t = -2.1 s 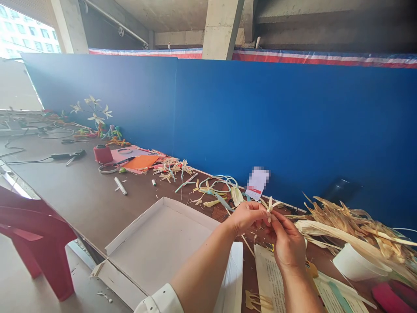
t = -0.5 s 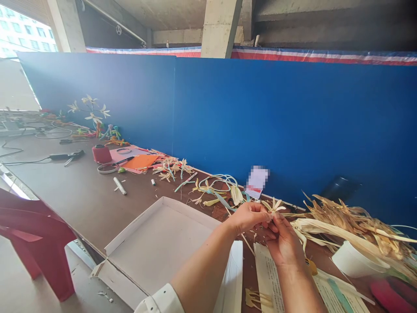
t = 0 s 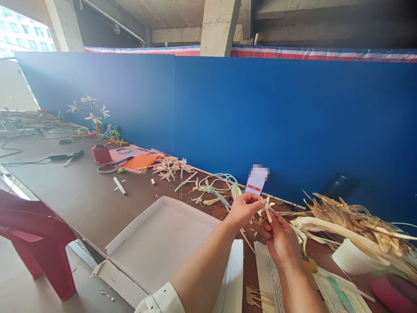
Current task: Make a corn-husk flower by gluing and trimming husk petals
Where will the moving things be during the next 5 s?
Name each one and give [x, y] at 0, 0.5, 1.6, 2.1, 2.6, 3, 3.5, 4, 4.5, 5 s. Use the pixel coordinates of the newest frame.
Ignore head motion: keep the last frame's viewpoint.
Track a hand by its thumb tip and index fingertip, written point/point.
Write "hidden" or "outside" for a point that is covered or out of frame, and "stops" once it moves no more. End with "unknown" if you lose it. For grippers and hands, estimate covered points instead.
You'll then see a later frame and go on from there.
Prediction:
left hand: [267, 201]/[262, 203] [266, 203]/[262, 206] [265, 202]/[261, 206] [266, 200]/[262, 205] [259, 195]/[259, 200] [269, 202]/[263, 204] [264, 202]/[258, 206] [270, 201]/[267, 202] [278, 216]/[270, 205] [279, 219]/[272, 211]
right hand: [268, 211]/[264, 209] [262, 211]/[262, 211] [262, 211]/[263, 211] [261, 211]/[262, 213] [271, 210]/[272, 213] [269, 214]/[268, 213] [268, 215]/[267, 214] [273, 214]/[272, 214] stops

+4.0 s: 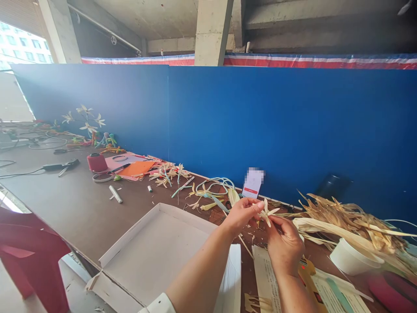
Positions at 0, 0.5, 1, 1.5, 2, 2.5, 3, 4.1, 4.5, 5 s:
left hand: [264, 204]/[262, 204] [272, 219]/[265, 207] [273, 221]/[267, 213] [268, 212]/[269, 211] [262, 203]/[264, 208] [263, 208]/[264, 210] [268, 222]/[268, 210] [265, 214]/[263, 205] [266, 221]/[263, 207] [269, 220]/[266, 218]
right hand: [267, 216]/[267, 217] [269, 217]/[267, 217] [269, 217]/[268, 216] [268, 216]/[268, 216] [268, 215]/[268, 216] [268, 214]/[270, 216] [265, 214]/[268, 214] [267, 217]/[268, 216] [267, 215]/[270, 215] [266, 215]/[278, 208]

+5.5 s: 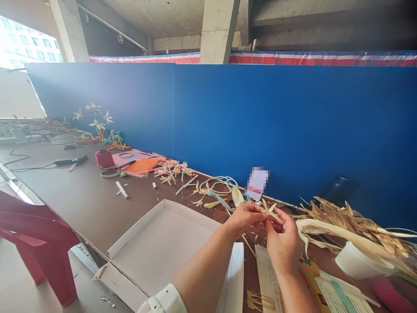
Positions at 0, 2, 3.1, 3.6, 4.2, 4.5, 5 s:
yellow hot glue gun: [309, 272] hidden [322, 248] [335, 249] [329, 247] [358, 255] [319, 250]

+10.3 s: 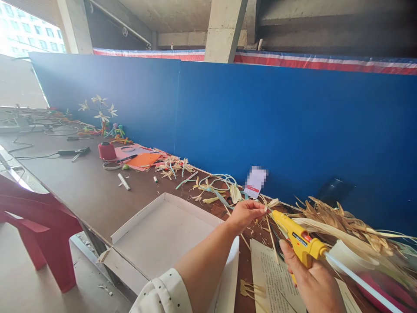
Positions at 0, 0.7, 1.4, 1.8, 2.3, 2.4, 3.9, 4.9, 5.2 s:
small cream corn-husk flower: [268, 205] [267, 205] [263, 202] [266, 205] [265, 206] [266, 207] [274, 213] stops
yellow hot glue gun: [300, 240] [301, 241] [301, 263] [275, 250] stops
right hand: [283, 242]/[287, 253] [283, 243]/[285, 251] [294, 266]/[301, 282] [305, 246]/[304, 248] [269, 212]/[269, 209] [270, 212]/[269, 209] [279, 213]/[278, 214] stops

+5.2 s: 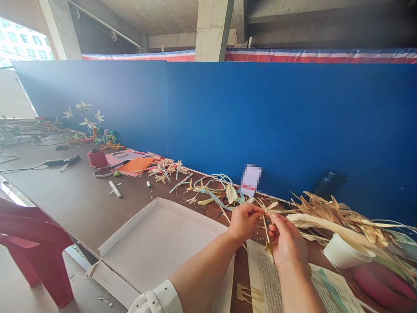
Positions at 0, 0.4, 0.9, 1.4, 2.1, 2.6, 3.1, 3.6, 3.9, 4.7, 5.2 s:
right hand: [270, 213]/[272, 212] [271, 213]/[272, 212] [270, 213]/[271, 212] [273, 213]/[275, 210] [268, 217]/[269, 214] [266, 217]/[268, 215] stops

